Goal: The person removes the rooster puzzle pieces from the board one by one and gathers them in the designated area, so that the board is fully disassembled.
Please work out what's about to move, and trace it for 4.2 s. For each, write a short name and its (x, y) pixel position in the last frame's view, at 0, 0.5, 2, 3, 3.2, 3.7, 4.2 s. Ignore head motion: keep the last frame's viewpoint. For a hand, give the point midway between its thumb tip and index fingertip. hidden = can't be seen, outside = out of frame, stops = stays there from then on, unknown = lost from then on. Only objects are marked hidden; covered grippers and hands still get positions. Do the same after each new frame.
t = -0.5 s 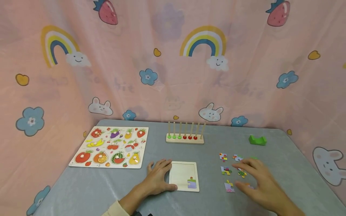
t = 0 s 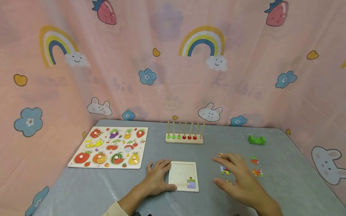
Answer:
purple and green corner puzzle piece: (191, 184) (191, 184) (191, 183) (201, 178) (206, 177) (220, 176) (236, 177)
right hand: (217, 169) (203, 168) (193, 183) (204, 175) (208, 175) (222, 173) (238, 175)

